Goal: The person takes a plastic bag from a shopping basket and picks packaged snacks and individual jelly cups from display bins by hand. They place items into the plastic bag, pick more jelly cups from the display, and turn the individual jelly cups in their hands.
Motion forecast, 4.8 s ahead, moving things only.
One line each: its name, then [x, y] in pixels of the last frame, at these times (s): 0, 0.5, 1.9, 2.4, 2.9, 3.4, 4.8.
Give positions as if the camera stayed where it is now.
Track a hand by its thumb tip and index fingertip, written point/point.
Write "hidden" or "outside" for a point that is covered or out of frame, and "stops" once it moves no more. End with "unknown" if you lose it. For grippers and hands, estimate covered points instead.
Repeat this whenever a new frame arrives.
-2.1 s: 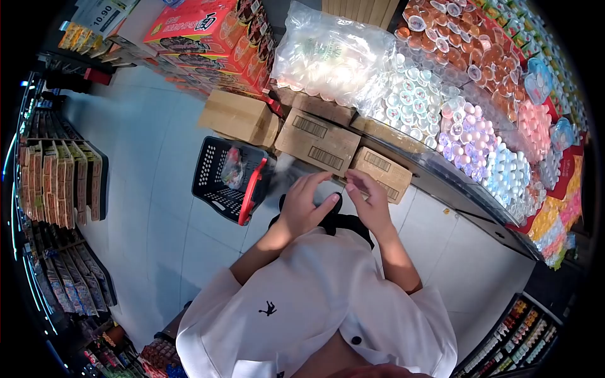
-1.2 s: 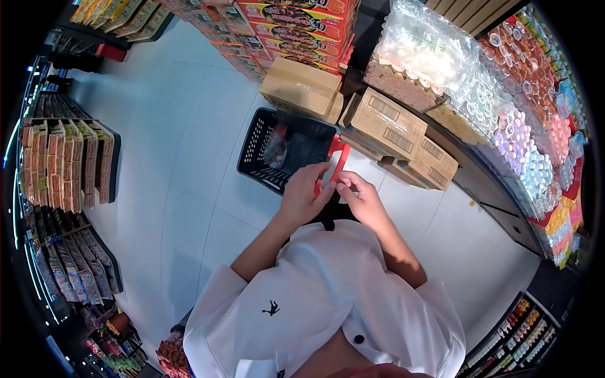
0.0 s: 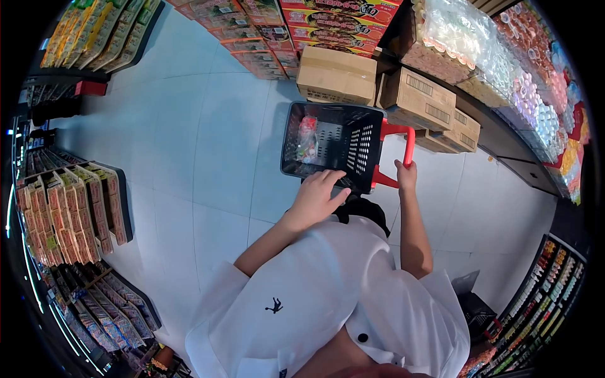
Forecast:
black shopping basket with red handle: [334, 146] [322, 142] [373, 180] [367, 176] [371, 176] [373, 170] [340, 147]
clear plastic bag: [307, 141] [307, 141] [349, 164] [344, 156] [345, 162] [337, 154] [322, 163]
red jelly snack package: [308, 128] [308, 128] [345, 144] [338, 137] [337, 146] [332, 145] [313, 155]
left hand: [348, 192]/[342, 174] [363, 195]/[357, 177] [356, 174]/[351, 162] [350, 166]/[347, 163] [357, 170]/[357, 172] [356, 174]/[362, 172] [335, 176]/[343, 172]
right hand: [397, 161]/[403, 161] [371, 153]/[372, 160] [466, 272]/[444, 262] [457, 285]/[439, 277] [459, 267]/[442, 258] [458, 232]/[438, 223] [397, 164]/[395, 163]

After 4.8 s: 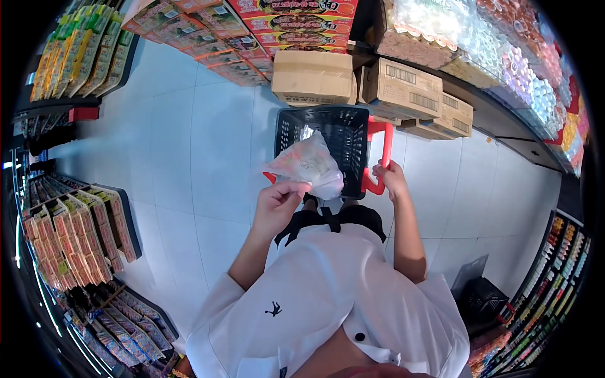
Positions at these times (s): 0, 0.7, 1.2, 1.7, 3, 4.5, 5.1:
black shopping basket with red handle: [324, 149] [523, 104] stops
clear plastic bag: [307, 167] [355, 167] [409, 207] [482, 214] [565, 164] [560, 71] [553, 72]
red jelly snack package: [296, 161] [353, 154] [409, 192] [485, 207] [566, 159] hidden [555, 70]
left hand: [300, 191]/[308, 187] [329, 194]/[338, 190] [403, 253]/[409, 260] [484, 255]/[488, 259] [565, 151]/[563, 140] [563, 97]/[556, 77] [555, 97]/[553, 90]
right hand: [377, 165]/[377, 163] [387, 161]/[400, 148] [401, 241]/[408, 219] [469, 232]/[472, 228] [566, 186]/[565, 187] unknown

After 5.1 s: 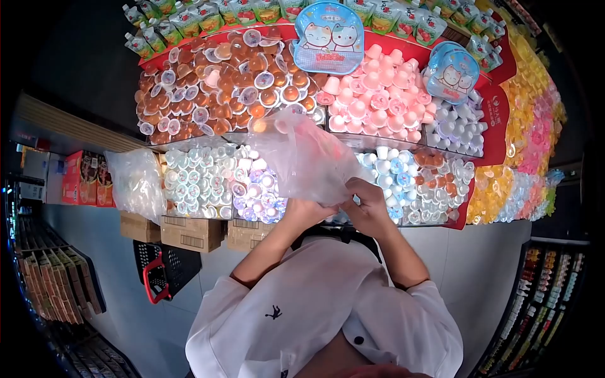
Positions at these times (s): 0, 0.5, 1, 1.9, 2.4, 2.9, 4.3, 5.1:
clear plastic bag: [307, 159] [317, 169] [313, 176] [308, 175] [305, 180] [300, 179] [300, 170] [300, 170]
red jelly snack package: [321, 146] [320, 158] [317, 158] [311, 161] [307, 160] [302, 156] [329, 164] [341, 177]
left hand: [339, 205]/[335, 191] [340, 195]/[332, 177] [342, 193]/[319, 169] [301, 201]/[306, 188] [294, 204]/[296, 201] [298, 202]/[304, 189] [304, 159]/[301, 158] [269, 129]/[266, 124]
right hand: [340, 200]/[340, 194] [343, 201]/[343, 196] [345, 198]/[347, 194] [316, 204]/[310, 190] [335, 165]/[333, 147] [313, 159]/[317, 150] [361, 157]/[365, 149] [357, 222]/[372, 140]

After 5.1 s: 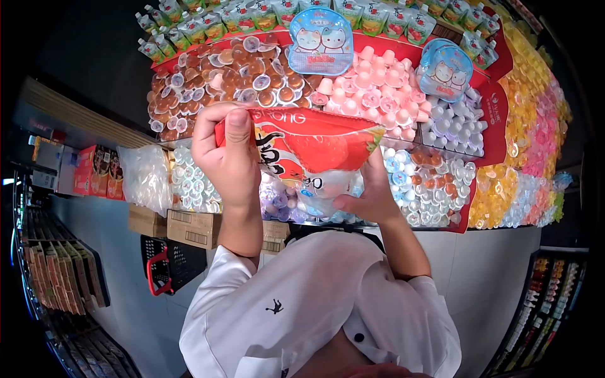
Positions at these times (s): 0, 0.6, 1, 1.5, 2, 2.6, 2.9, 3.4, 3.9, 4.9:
red jelly snack package: [307, 156] [392, 143] [381, 169] [369, 172] [357, 180] [378, 216] [378, 228] [323, 240] [204, 229] [216, 144]
left hand: [235, 110]/[237, 108] [372, 202]/[359, 140] [370, 196]/[369, 182] [356, 197]/[355, 186] [336, 209]/[334, 186] [357, 256]/[349, 230] [369, 271]/[356, 242] [321, 279]/[308, 251] [198, 253]/[192, 231] [208, 159]/[200, 146]
right hand: [330, 205]/[348, 129] [412, 185]/[398, 175] [391, 205]/[389, 191] [379, 205]/[382, 184] [353, 216]/[370, 192] [372, 253]/[387, 219] [378, 260]/[387, 231] [330, 273]/[337, 242] [213, 256]/[218, 243] [219, 168]/[226, 153]

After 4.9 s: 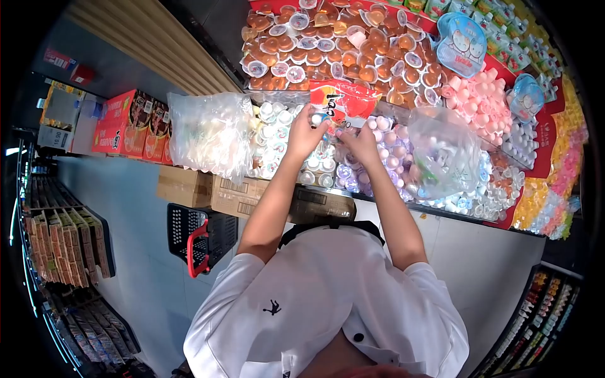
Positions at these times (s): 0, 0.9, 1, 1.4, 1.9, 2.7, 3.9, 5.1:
clear plastic bag: [444, 153] [444, 153] [444, 153] [444, 153] [444, 153] [444, 153] [449, 155] [426, 165]
green and white spouted jelly pouch: hidden hidden hidden hidden hidden hidden [475, 157] [500, 189]
left hand: [329, 122]/[313, 105] [358, 205]/[359, 195] [366, 206]/[367, 196] [385, 228]/[384, 214] [406, 235]/[404, 220] [458, 192]/[459, 173] [465, 178]/[465, 175] [440, 165]/[442, 151]
right hand: [338, 134]/[346, 120] [365, 213]/[366, 193] [374, 216]/[373, 194] [397, 228]/[399, 212] [420, 241]/[423, 226] [483, 193]/[481, 180] [488, 161]/[487, 156] [509, 189]/[507, 185]

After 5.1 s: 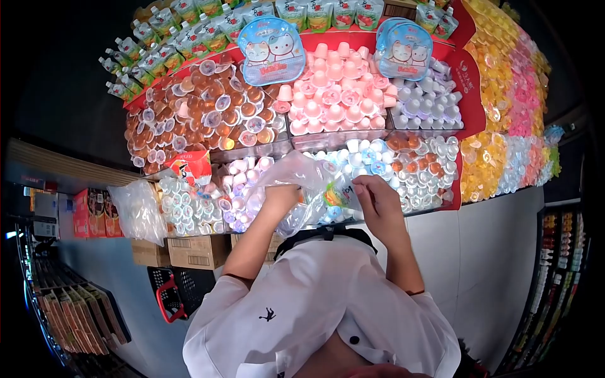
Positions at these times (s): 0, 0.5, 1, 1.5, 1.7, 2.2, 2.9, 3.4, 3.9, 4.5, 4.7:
clear plastic bag: [293, 187] [277, 191] stops
green and white spouted jelly pouch: [340, 195] [346, 185] [332, 191] [393, 196] [441, 183] [481, 160] [437, 14] outside [391, 9] outside outside
green and white spouted jelly pouch: hidden [282, 184] [281, 208] [357, 193] [402, 189] [432, 167] [404, 126] [405, 102] [396, 102] [399, 94] [401, 92]
left hand: [300, 184]/[300, 168] [282, 193]/[277, 178] [272, 205]/[283, 179] [353, 191]/[355, 168] [403, 185]/[400, 164] [433, 164]/[424, 148] [403, 121]/[393, 107] [405, 98]/[396, 85] [394, 98]/[386, 87] [398, 91]/[388, 81] [402, 89]/[392, 81]
right hand: [358, 189]/[357, 184] [365, 179]/[365, 173] [360, 187]/[360, 179] [408, 171]/[406, 153] [444, 161]/[438, 146] [473, 143]/[460, 132] [443, 1]/outside outside outside [422, 35]/[409, 24] [425, 67]/[415, 46]

